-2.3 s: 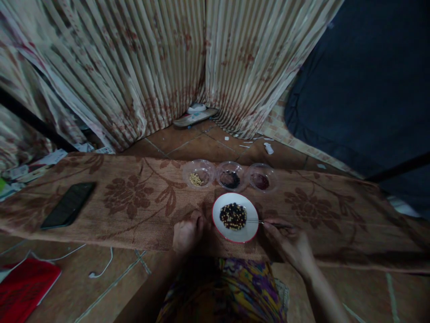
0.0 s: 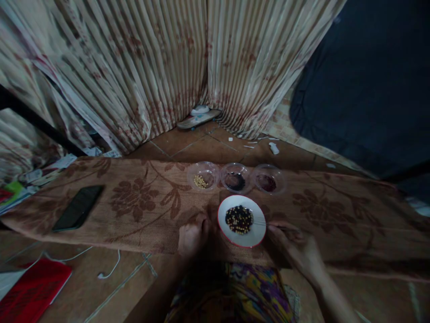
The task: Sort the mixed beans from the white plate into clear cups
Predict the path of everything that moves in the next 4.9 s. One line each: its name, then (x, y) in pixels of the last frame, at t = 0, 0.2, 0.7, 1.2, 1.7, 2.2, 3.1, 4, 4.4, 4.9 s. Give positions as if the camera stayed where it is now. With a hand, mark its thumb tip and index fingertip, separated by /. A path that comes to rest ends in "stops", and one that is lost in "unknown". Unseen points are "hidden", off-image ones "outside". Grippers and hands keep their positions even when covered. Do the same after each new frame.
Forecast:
thin metal chopsticks: (273, 226) (273, 229) (273, 228) (278, 225) (297, 193) (266, 233) (257, 223) (262, 234) (254, 249) (267, 236)
right hand: (270, 228)/(269, 227) (270, 231)/(268, 230) (269, 230)/(267, 230) (277, 227)/(276, 227) (297, 191)/(296, 192) (261, 233)/(257, 234) (254, 221)/(250, 221) (260, 237)/(255, 233) (250, 252)/(244, 248) (263, 236)/(259, 234)

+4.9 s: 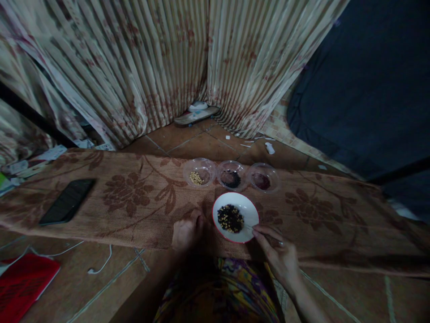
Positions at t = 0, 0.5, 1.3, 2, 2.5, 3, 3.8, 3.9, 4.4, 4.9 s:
thin metal chopsticks: (260, 232) (259, 232) (264, 230) (265, 230) (266, 230) (284, 221) (269, 225) (267, 226) (264, 226) (268, 225)
right hand: (256, 232)/(253, 230) (257, 232)/(253, 230) (261, 230)/(258, 228) (263, 230)/(259, 229) (264, 230)/(261, 230) (277, 217)/(275, 216) unknown

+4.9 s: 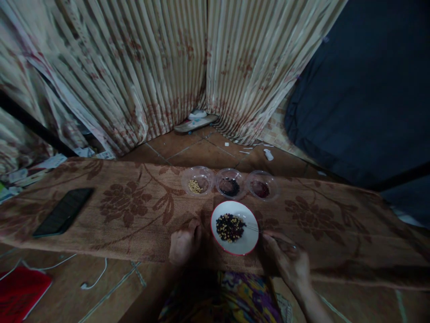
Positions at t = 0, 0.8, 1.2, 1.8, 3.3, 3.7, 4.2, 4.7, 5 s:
thin metal chopsticks: (269, 236) (276, 230) (267, 240) stops
right hand: (267, 237)/(265, 235) (274, 222)/(273, 221) (263, 241)/(261, 238) (262, 242)/(259, 239) (265, 237)/(264, 235) (263, 239)/(261, 238) (261, 238)/(259, 238) (260, 238)/(258, 238) (264, 238)/(262, 237)

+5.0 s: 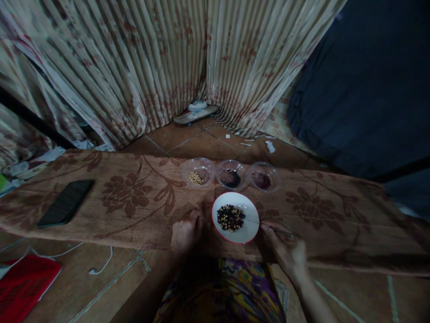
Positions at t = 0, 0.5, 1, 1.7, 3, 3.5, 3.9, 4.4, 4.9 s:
thin metal chopsticks: (267, 227) (292, 188) (281, 202) (265, 223) (266, 222) (264, 229) stops
right hand: (264, 227)/(262, 227) (290, 186)/(290, 188) unknown

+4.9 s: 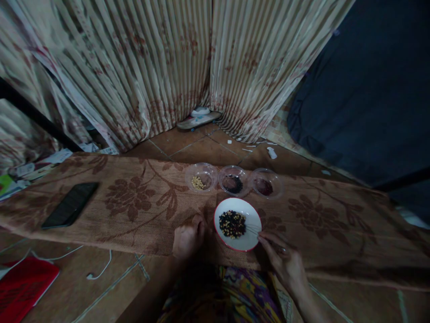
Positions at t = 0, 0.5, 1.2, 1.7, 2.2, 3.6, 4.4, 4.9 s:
thin metal chopsticks: (264, 239) (263, 241) (274, 218) (276, 200) (268, 232) (263, 231) stops
right hand: (261, 240)/(258, 239) (260, 243)/(257, 240) (274, 215)/(272, 215) (269, 201)/(268, 200) (264, 232)/(261, 231) (259, 231)/(257, 231) stops

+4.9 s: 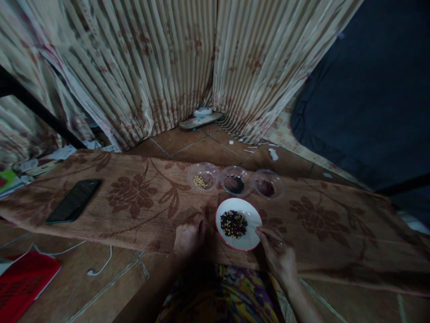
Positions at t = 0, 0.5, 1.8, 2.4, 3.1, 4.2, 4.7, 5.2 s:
thin metal chopsticks: (263, 232) (263, 235) (271, 235) (265, 235) (264, 235) (297, 196) (269, 234) (265, 234)
right hand: (259, 232)/(256, 231) (260, 235)/(257, 233) (268, 234)/(266, 231) (262, 234)/(259, 233) (262, 235)/(259, 234) (297, 196)/(291, 196) (266, 235)/(263, 233) (262, 234)/(259, 233)

